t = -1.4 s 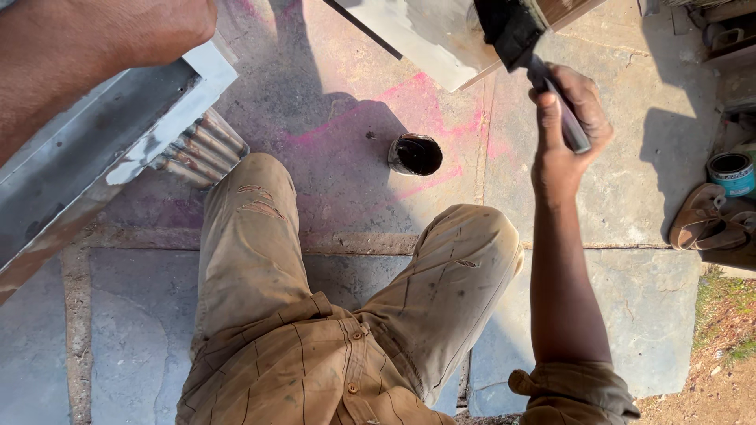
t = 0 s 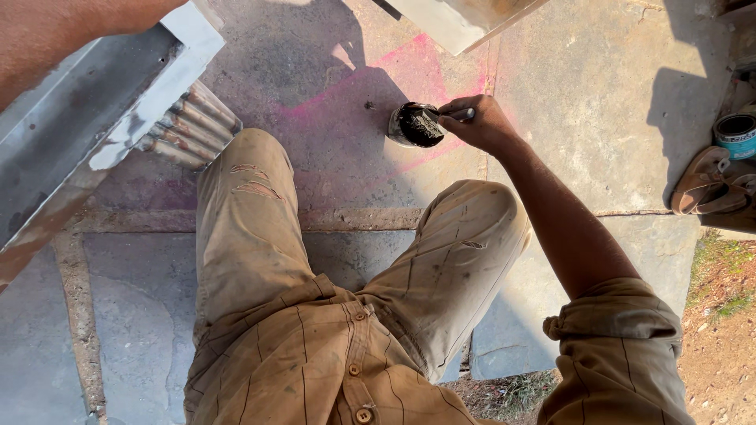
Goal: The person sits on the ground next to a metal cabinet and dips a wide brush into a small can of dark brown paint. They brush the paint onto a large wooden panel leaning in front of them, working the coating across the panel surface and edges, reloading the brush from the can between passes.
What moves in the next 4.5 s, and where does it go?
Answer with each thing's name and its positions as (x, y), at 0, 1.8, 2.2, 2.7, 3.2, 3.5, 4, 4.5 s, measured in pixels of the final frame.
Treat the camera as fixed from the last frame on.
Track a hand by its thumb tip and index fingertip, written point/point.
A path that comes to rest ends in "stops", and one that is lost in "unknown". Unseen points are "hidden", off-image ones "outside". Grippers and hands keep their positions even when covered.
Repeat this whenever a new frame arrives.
wide paint brush: (439, 114) (507, 132) outside outside outside outside outside outside
right hand: (443, 123)/(442, 113) (548, 145)/(535, 138) (621, 61)/(623, 33) outside outside outside outside outside

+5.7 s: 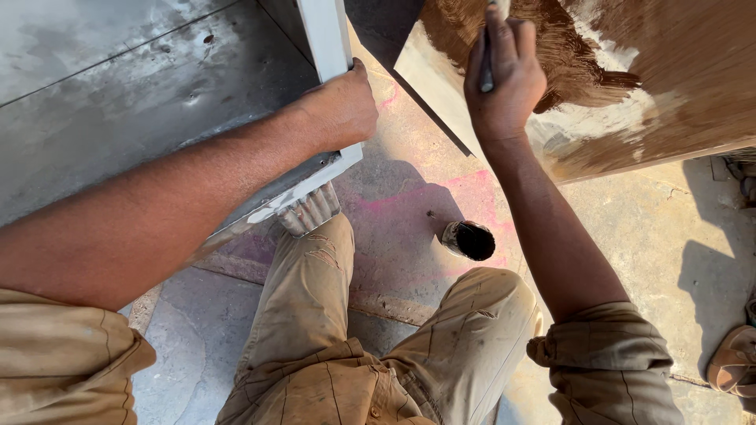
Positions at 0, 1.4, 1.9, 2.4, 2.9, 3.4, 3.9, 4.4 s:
wide paint brush: (495, 18) (415, 78) (564, 42) (533, 54) (596, 86) (568, 136) (549, 151) (621, 110)
right hand: (491, 16)/outside (404, 74)/(408, 48) (544, 69)/(550, 43) (523, 95)/(523, 70) (583, 124)/(587, 100) (565, 161)/(571, 142) (534, 173)/(541, 158) (602, 121)/(611, 105)

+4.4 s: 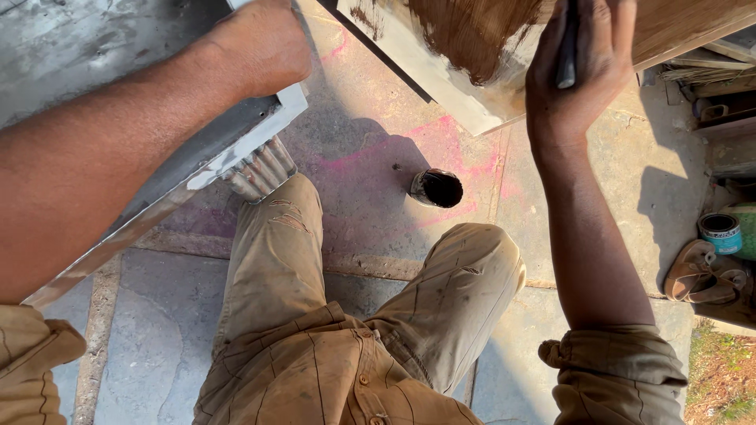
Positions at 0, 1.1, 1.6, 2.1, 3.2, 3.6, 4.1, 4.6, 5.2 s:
wide paint brush: (571, 18) (547, 98) (600, 80) (529, 112) (544, 136) (500, 148) (456, 98) (414, 71) (398, 52)
left hand: (270, 59)/(270, 60) (266, 58)/(258, 54) (265, 57)/(257, 53) (266, 55)/(256, 49) (261, 56)/(254, 52) (261, 56)/(258, 55) (264, 59)/(264, 64) (275, 66)/(271, 69) (279, 67)/(273, 58)
right hand: (553, 33)/(560, 13) (541, 125)/(546, 112) (578, 126)/(587, 109) (532, 133)/(538, 118) (543, 162)/(551, 145) (498, 163)/(501, 151) (449, 132)/(448, 114) (410, 97)/(411, 80) (397, 69)/(398, 51)

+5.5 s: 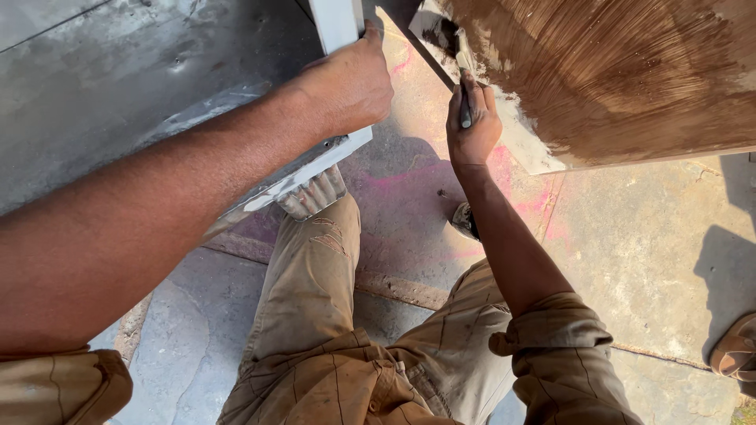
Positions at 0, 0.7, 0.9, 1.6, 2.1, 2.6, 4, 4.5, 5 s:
wide paint brush: (463, 65) (443, 43) (442, 40) (426, 52) (428, 61) (419, 58) (647, 164) (518, 159) (496, 132)
right hand: (452, 88)/(458, 71) (435, 60)/(441, 43) (436, 57)/(443, 40) (417, 60)/(422, 42) (426, 62)/(433, 46) (414, 54)/(421, 36) (636, 177)/(654, 162) (513, 186)/(508, 172) (507, 173)/(489, 168)

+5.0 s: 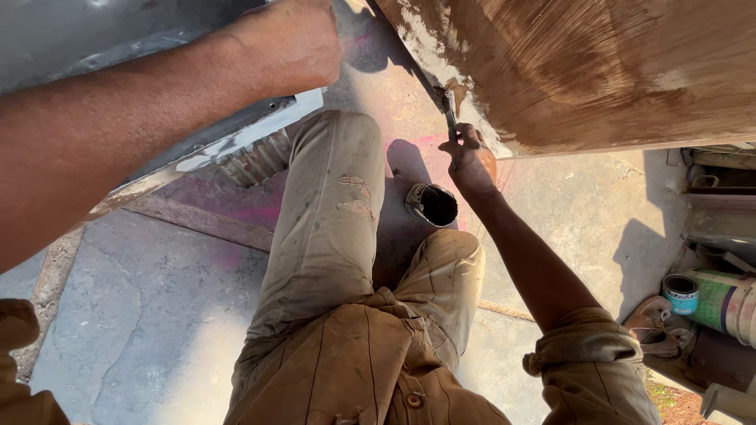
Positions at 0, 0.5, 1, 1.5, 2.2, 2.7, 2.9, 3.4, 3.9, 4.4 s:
wide paint brush: (450, 114) (433, 92) (428, 72) (418, 63) (408, 45) (398, 23) (411, 33) (444, 100) stops
left hand: (297, 58)/(294, 57) (295, 64)/(294, 61) (298, 68)/(302, 48) (300, 73)/(300, 52) (303, 73)/(300, 56) (305, 69)/(301, 53) (304, 69)/(300, 54) (300, 72)/(301, 52) (296, 67)/(299, 46) (294, 66)/(295, 48)
right hand: (458, 157)/(441, 150) (437, 142)/(422, 130) (427, 128)/(412, 110) (417, 119)/(403, 100) (406, 98)/(394, 79) (397, 71)/(382, 56) (406, 70)/(403, 48) (443, 118)/(448, 110) (435, 113)/(442, 100) (433, 115)/(441, 103)

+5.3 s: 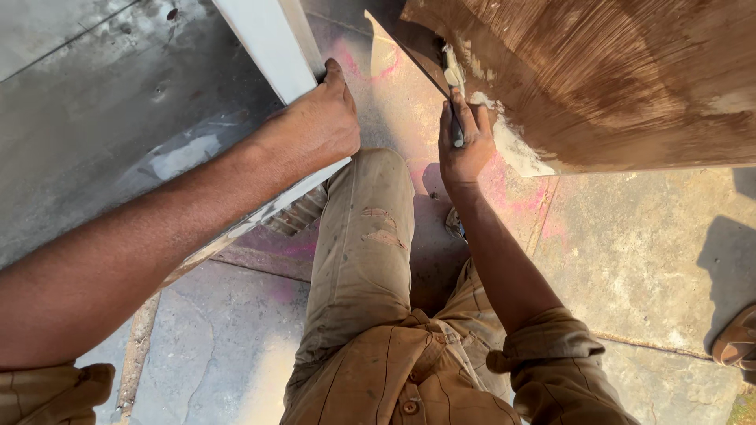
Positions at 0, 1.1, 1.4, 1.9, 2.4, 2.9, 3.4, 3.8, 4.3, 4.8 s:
wide paint brush: (455, 87) (509, 127) (519, 144) (491, 158) (482, 137) (479, 138) (488, 150) (490, 145) (474, 132) (457, 118)
left hand: (324, 126)/(323, 104) (321, 121)/(322, 107) (312, 118)/(309, 115) (309, 118)/(312, 107) (310, 112)/(312, 105) (316, 114)/(315, 103) (309, 111)/(307, 108) (312, 116)/(311, 110) (307, 110)/(307, 108) (315, 114)/(315, 104)
right hand: (447, 101)/(456, 85) (511, 151)/(519, 136) (512, 166)/(519, 154) (492, 185)/(486, 178) (482, 165)/(481, 156) (474, 166)/(468, 162) (491, 190)/(485, 188) (495, 189)/(485, 187) (476, 169)/(468, 168) (459, 154)/(450, 149)

